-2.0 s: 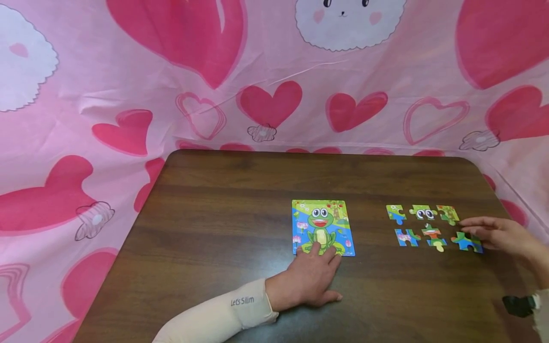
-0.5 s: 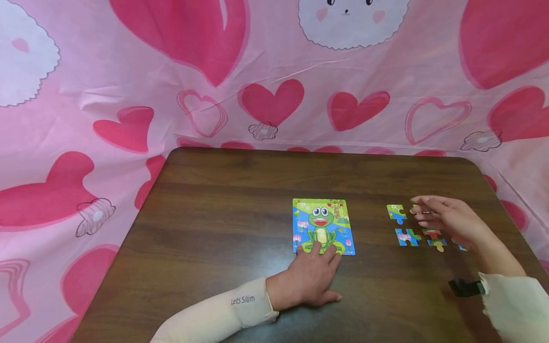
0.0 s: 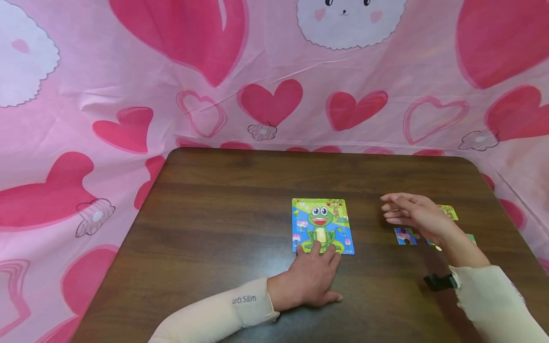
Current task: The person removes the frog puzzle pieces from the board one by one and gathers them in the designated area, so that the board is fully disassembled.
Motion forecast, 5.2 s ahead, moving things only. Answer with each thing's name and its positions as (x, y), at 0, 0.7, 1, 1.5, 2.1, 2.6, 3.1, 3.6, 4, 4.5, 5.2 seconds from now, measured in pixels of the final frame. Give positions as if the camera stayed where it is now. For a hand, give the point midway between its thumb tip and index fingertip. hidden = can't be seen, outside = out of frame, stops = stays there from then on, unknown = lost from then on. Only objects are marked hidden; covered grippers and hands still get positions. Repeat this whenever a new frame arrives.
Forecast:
blue corner puzzle piece with lily pad edge: (302, 243) (302, 243) (302, 243) (302, 243) (302, 243) (302, 243) (302, 243) (302, 243) (302, 243) (306, 238) (348, 217)
right hand: (389, 200) (351, 202) (336, 203) (323, 204) (310, 210) (299, 215) (298, 216) (298, 222) (297, 231) (303, 227) (344, 205)

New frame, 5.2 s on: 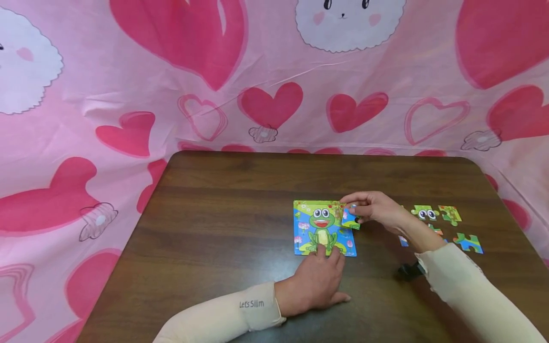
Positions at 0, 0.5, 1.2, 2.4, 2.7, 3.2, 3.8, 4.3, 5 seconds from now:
blue corner puzzle piece with lily pad edge: (350, 218) (368, 217) (395, 226) (418, 261) (419, 267) stops
right hand: (346, 207) (364, 204) (391, 211) (411, 251) (413, 257) (416, 251) (415, 231) (401, 211) (364, 203)

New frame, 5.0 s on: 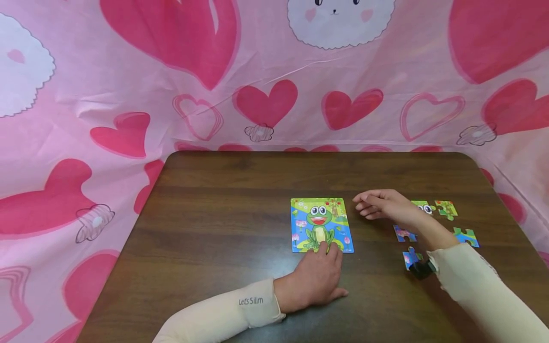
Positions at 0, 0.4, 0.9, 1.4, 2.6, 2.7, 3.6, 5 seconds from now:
green puzzle piece with frog legs: (321, 240) (321, 240) (321, 240) (321, 240) (320, 240) (320, 240) (320, 239) (334, 221)
right hand: (360, 200) (338, 202) (321, 213) (314, 216) (304, 226) (306, 229) (312, 235) (323, 211)

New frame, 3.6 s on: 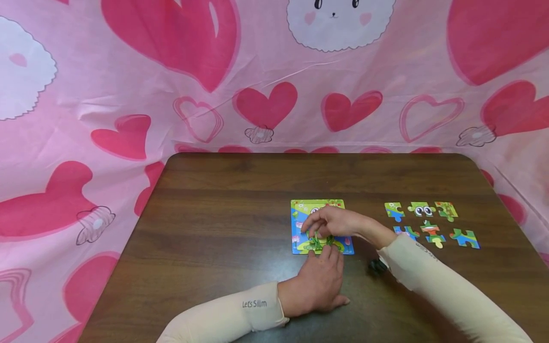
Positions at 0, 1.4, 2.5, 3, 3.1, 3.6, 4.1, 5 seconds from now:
green puzzle piece with frog legs: (320, 240) (334, 222) (379, 213) (412, 219) (417, 222) (443, 240) (450, 260) (446, 258)
right hand: (312, 236) (323, 212) (368, 200) (401, 205) (408, 208) (434, 226) (437, 246) (441, 242)

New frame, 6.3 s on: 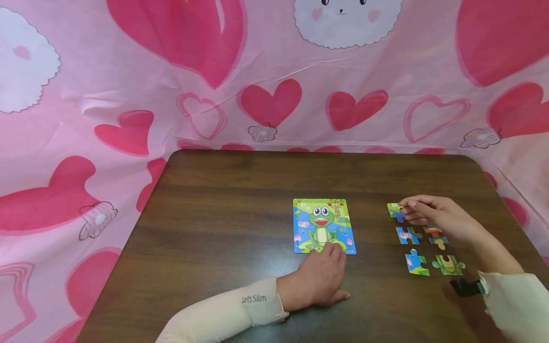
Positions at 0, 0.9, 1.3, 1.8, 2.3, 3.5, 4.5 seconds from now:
blue corner puzzle piece with pink lotus: (345, 244) (345, 244) (345, 244) (345, 244) (345, 244) (343, 239) (372, 222)
left hand: (347, 279) (347, 279) (346, 280) (347, 280) (325, 233) unknown
right hand: (409, 206) (362, 204) (347, 210) (334, 215) (335, 218) (335, 229) (371, 208)

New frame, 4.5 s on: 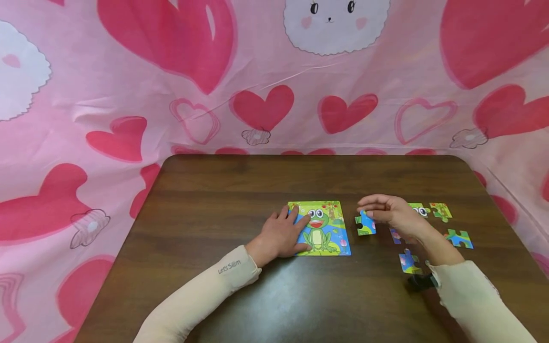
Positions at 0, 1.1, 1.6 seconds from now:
blue corner puzzle piece with pink lotus: (365, 223) hidden (482, 263)

